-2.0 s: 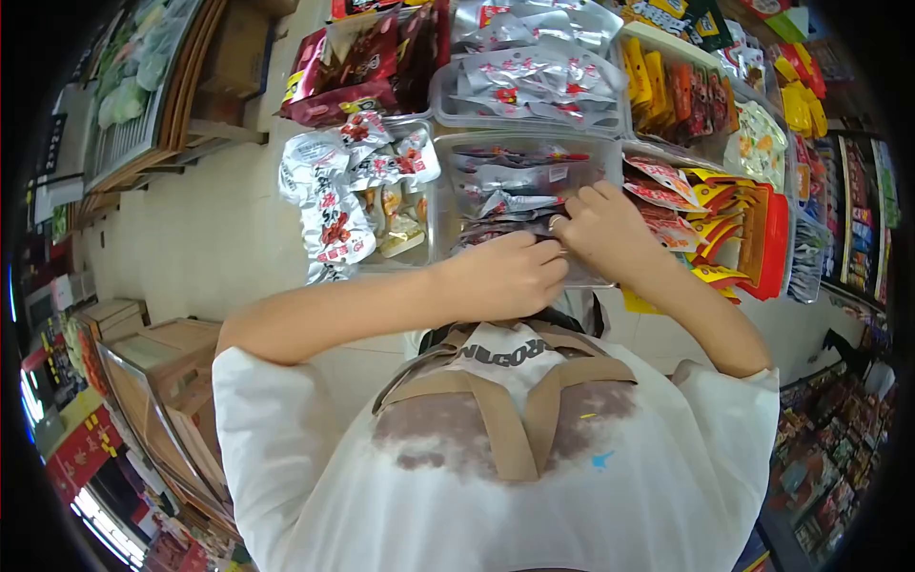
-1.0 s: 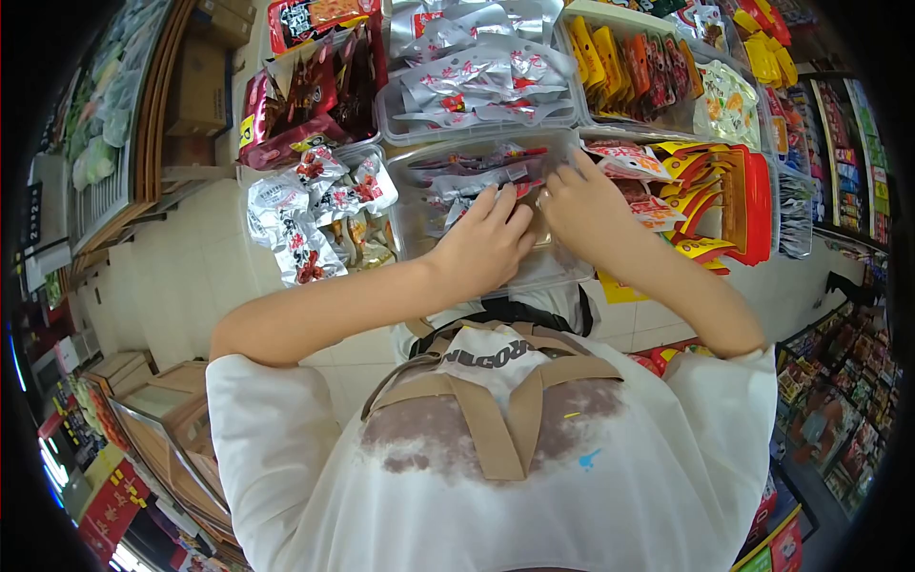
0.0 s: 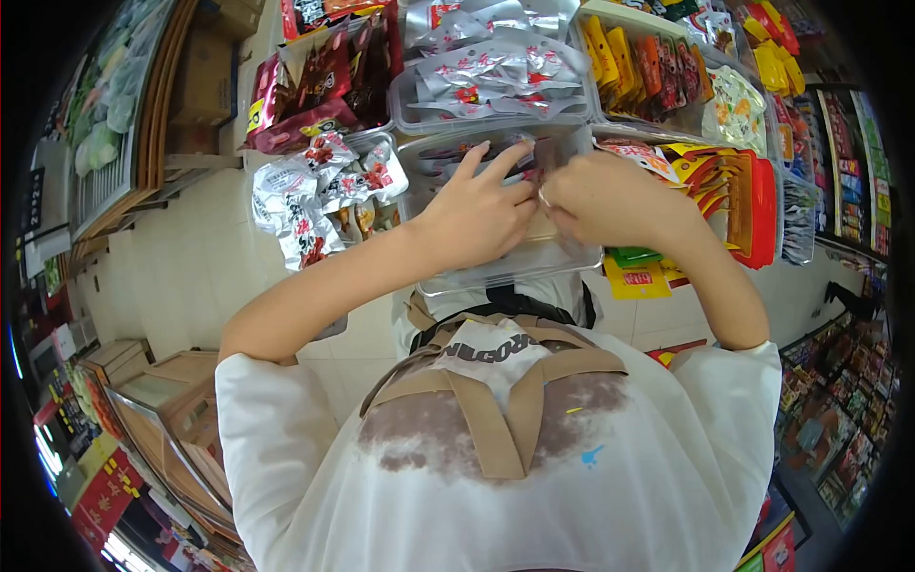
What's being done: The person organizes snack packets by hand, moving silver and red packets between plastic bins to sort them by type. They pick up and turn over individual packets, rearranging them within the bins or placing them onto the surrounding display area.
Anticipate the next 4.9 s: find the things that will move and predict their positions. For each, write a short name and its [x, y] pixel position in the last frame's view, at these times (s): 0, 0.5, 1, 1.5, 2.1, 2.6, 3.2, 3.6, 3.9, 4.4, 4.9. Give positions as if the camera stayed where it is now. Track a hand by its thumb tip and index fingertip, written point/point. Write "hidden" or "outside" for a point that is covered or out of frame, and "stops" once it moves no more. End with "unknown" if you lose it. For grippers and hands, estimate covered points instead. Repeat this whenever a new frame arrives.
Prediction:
silver snack packet with red print: [305, 229] [304, 235] [303, 242] [349, 223] hidden hidden [565, 228] [560, 235] [555, 227] [593, 257] [554, 240]
bunch of red and silver snack packets: [493, 179] [503, 217] [493, 212] [491, 216] [484, 203] [482, 206] [482, 200] [482, 196] [490, 193] stops
left hand: [517, 225]/[527, 205] [414, 217]/[450, 188] [311, 252]/[284, 264] [301, 252]/[284, 267] [550, 235]/[551, 224] [553, 263]/[559, 218] [550, 259]/[571, 206] [517, 253]/[573, 187] [508, 254]/[547, 198] [555, 253]/[555, 215] [524, 243]/[526, 230]
right hand: [569, 209]/[570, 204] [556, 247]/[545, 231] [553, 239]/[557, 224] [548, 207]/[563, 202] [508, 197]/[549, 199] [511, 193]/[552, 198] [521, 193]/[557, 190] [531, 185]/[559, 185] [587, 228]/[554, 190] [614, 218]/[587, 226] [598, 210]/[589, 204]

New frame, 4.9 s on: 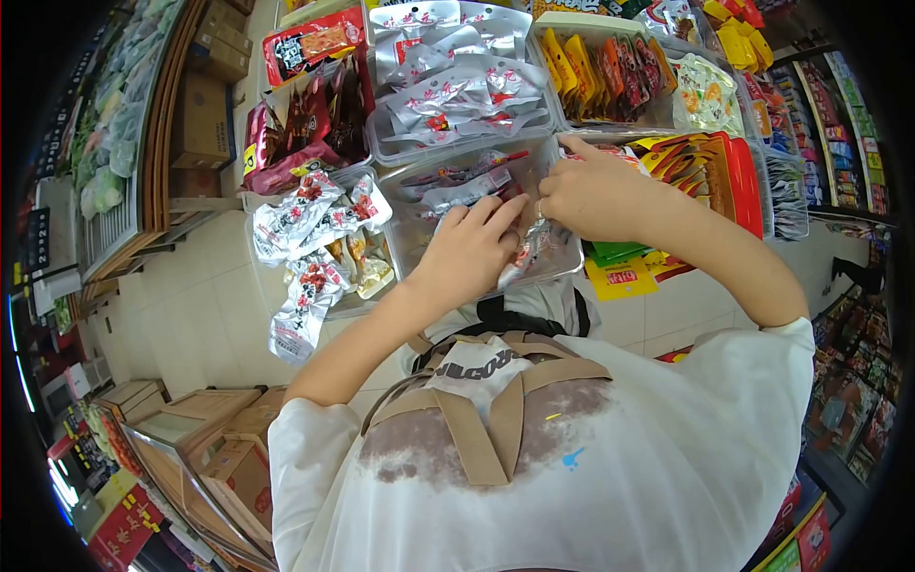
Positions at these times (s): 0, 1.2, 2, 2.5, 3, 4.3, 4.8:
silver snack packet with red print: [532, 249] [522, 177] [529, 171] [522, 197] [522, 197] hidden hidden
silver snack packet with red print: [306, 305] [306, 305] [306, 305] [306, 305] [315, 293] [549, 213] [530, 211]
left hand: [505, 256]/[505, 244] [529, 253]/[526, 234] [535, 230]/[535, 220] [453, 263]/[459, 244] [304, 295]/[304, 278] [517, 214]/[529, 205] [534, 245]/[525, 218]
right hand: [572, 215]/[562, 210] [553, 209]/[552, 192] [576, 180]/[562, 159] [562, 260]/[556, 253] [507, 308]/[516, 282] [603, 234]/[580, 216] [596, 227]/[581, 210]

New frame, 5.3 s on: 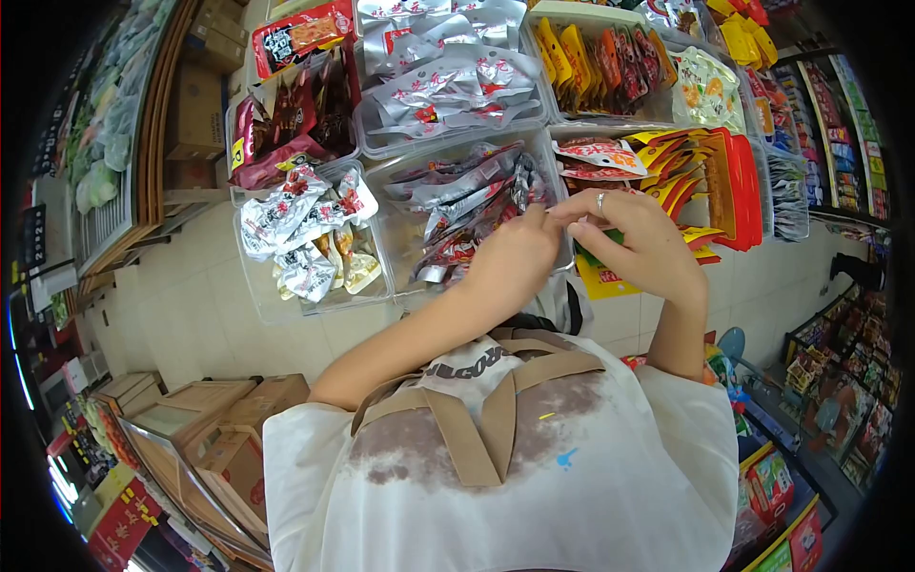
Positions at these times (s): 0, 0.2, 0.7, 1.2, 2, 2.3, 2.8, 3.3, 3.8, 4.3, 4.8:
silver snack packet with red print: [528, 190] [528, 180] [526, 168] [522, 193] hidden hidden hidden hidden hidden hidden hidden
silver snack packet with red print: [282, 210] [282, 210] [282, 210] [282, 210] [282, 210] [282, 210] [282, 210] [282, 210] [287, 212] [543, 215] [540, 215]
bunch of red and silver snack packets: [466, 226] [463, 224] [461, 217] [477, 213] [468, 209] [468, 207] [462, 227] [462, 227] [462, 227] [462, 227] [465, 205]
left hand: [548, 244]/[548, 232] [532, 243]/[534, 238] [538, 226]/[543, 213] [497, 267]/[515, 240] [494, 268]/[503, 243] [494, 269]/[503, 242] [409, 265]/[420, 234] [266, 244]/[242, 211] [279, 239]/[258, 218] [520, 263]/[516, 247] [509, 244]/[509, 232]
right hand: [575, 230]/[561, 213] [573, 229]/[558, 212] [562, 230]/[558, 212] [545, 223]/[534, 196] [542, 213]/[540, 198] [535, 206]/[534, 190] [562, 239]/[561, 230] [512, 262]/[508, 248] [539, 226]/[527, 210] [531, 239]/[538, 132] [562, 206]/[550, 169]

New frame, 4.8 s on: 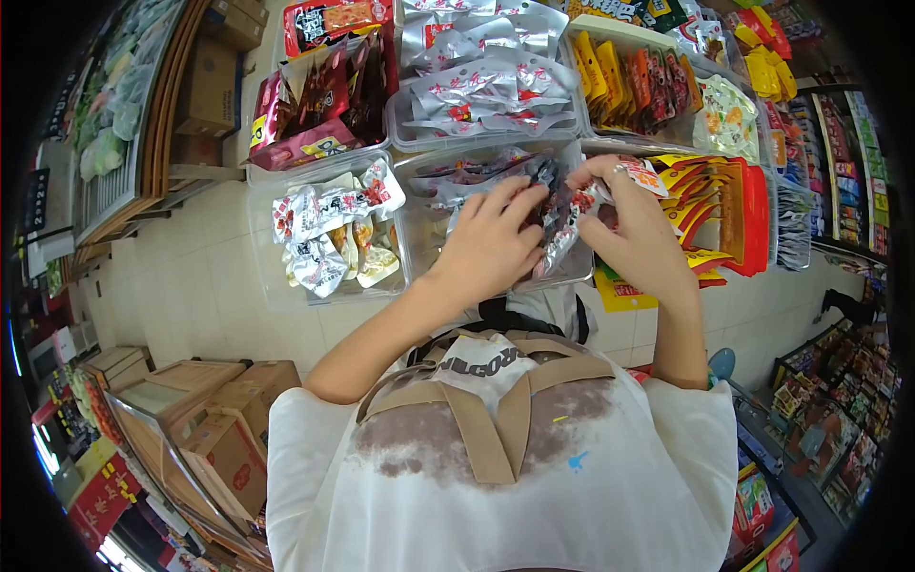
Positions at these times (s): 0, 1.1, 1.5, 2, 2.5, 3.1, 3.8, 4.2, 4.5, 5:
silver snack packet with red print: [569, 226] [549, 192] [545, 193] [545, 193] [545, 193] hidden hidden hidden hidden hidden
silver snack packet with red print: [339, 203] [339, 203] [339, 203] [339, 203] [341, 199] [563, 234] [557, 232] [560, 194] [555, 196] [561, 201]
bunch of red and silver snack packets: [493, 207] [489, 210] [488, 211] [482, 226] stops
right hand: [593, 220]/[584, 183] [569, 211]/[550, 173] [598, 211]/[581, 188] [574, 209]/[545, 164] [592, 215]/[568, 176] [634, 232]/[623, 193] [559, 268]/[586, 193] [570, 256]/[585, 190] [596, 263]/[594, 216] [596, 250]/[590, 217]

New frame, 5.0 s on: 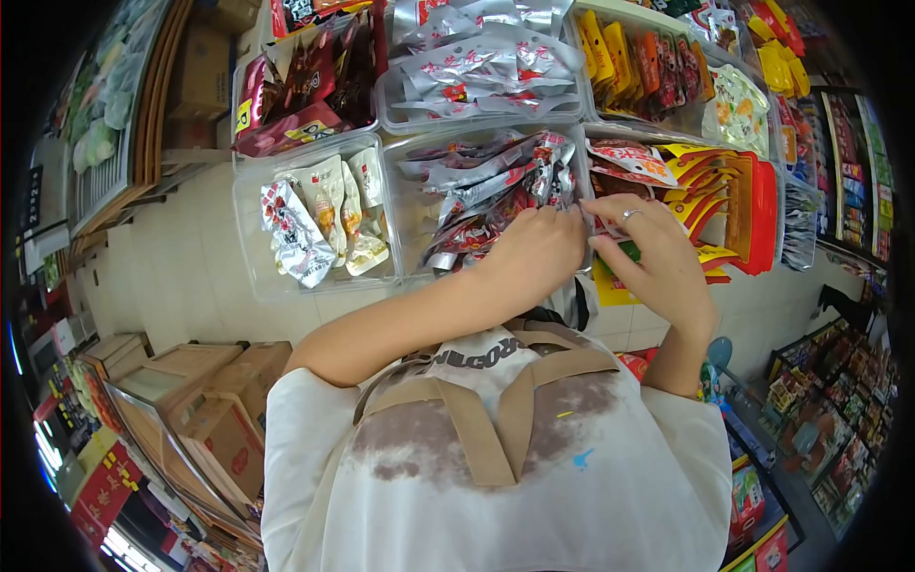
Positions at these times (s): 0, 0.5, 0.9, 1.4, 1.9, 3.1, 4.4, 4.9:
silver snack packet with red print: [562, 189] [549, 214] stops
silver snack packet with red print: [296, 235] [296, 235] [296, 235] [296, 235] [296, 235] [327, 174] [588, 285] [576, 277]
bunch of red and silver snack packets: [479, 214] [479, 214] [461, 227] [480, 219] stops
left hand: [554, 250]/[571, 215] [429, 236]/[437, 196] [424, 233]/[427, 215] [426, 260]/[423, 227] [248, 250]/[244, 236] [342, 233]/[297, 176] [560, 300]/[583, 254] [538, 316]/[568, 262]
right hand: [598, 244]/[593, 208] [537, 237]/[523, 194] [492, 258]/[468, 213] [520, 239]/[501, 199] [556, 220]/[555, 199] [641, 231]/[629, 224] [606, 282]/[612, 208] [624, 252]/[623, 242]

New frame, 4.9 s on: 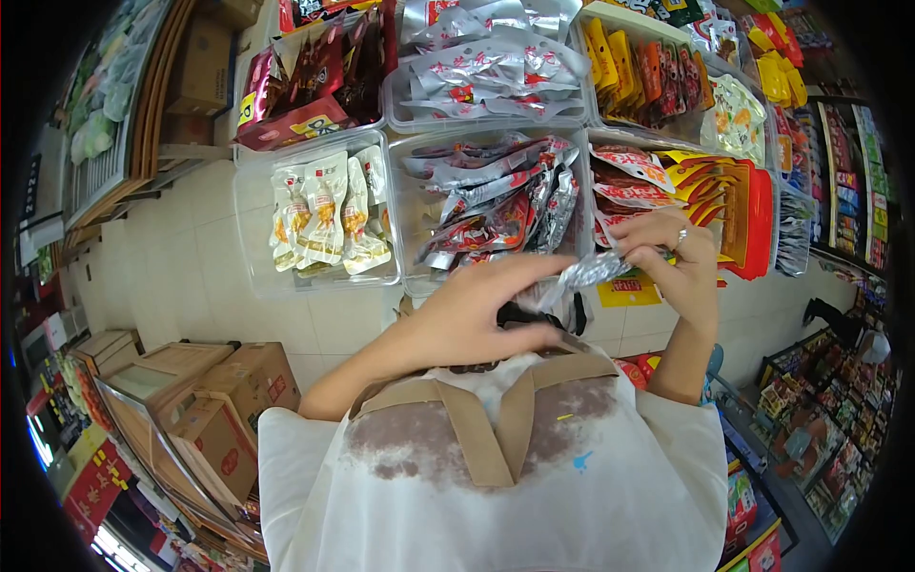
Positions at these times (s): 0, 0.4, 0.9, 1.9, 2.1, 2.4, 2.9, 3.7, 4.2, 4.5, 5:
silver snack packet with red print: [579, 277] [551, 338] [559, 290] [575, 247] [561, 262] [558, 270] [561, 246] [564, 248] [563, 250] [564, 232] [560, 229]
bunch of red and silver snack packets: [483, 222] [483, 222] [483, 222] [483, 222] [483, 222] [483, 222] [479, 208] [488, 206] [488, 206] [486, 197] [487, 193]
left hand: [543, 315]/[573, 262] [511, 329]/[552, 317] [528, 296]/[549, 267] [549, 286]/[549, 267] [547, 281]/[545, 257] [541, 282]/[546, 251] [537, 257]/[533, 236] [560, 265]/[541, 260] [554, 260]/[531, 255] [551, 232]/[535, 229] [542, 233]/[539, 227]
right hand: [627, 254]/[625, 244] [596, 326]/[596, 310] [606, 296]/[611, 287] [578, 311]/[575, 295] [585, 290]/[583, 279] [573, 280]/[572, 274] [584, 263]/[576, 250] [571, 241]/[578, 238] [579, 277]/[582, 259] [577, 261]/[582, 250] [579, 259]/[579, 248]

